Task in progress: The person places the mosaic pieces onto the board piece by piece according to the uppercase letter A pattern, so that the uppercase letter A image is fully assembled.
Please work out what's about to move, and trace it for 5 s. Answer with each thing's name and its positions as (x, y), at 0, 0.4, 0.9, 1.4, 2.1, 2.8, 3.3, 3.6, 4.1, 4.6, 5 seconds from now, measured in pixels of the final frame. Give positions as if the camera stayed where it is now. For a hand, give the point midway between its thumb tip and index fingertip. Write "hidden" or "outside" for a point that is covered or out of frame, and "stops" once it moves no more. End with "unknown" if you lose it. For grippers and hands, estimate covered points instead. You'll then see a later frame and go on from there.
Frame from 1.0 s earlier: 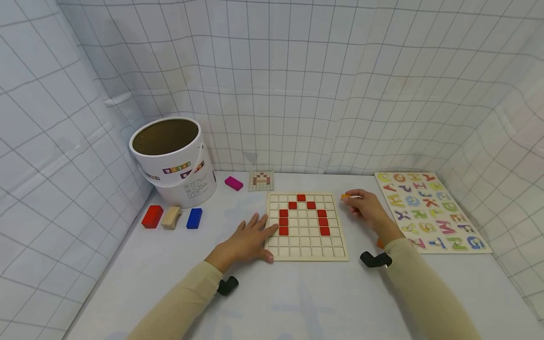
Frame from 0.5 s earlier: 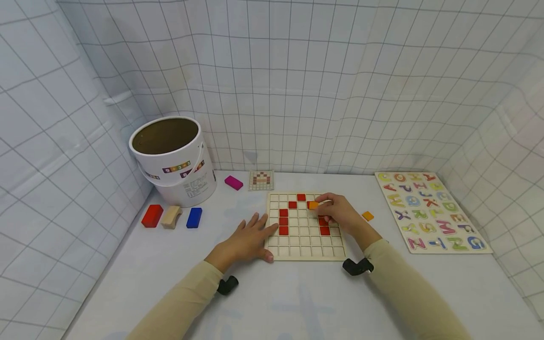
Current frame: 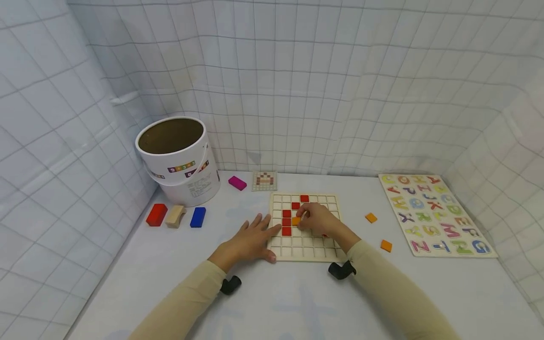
orange square mosaic tile: (371, 217) (371, 217) (371, 217) (370, 218) (369, 217) (340, 210) (312, 222) (307, 221) stops
right hand: (288, 222) (302, 213) (368, 205) (365, 209) (358, 218) (332, 209) (303, 221) (300, 221) (330, 219) (373, 230) (370, 241)

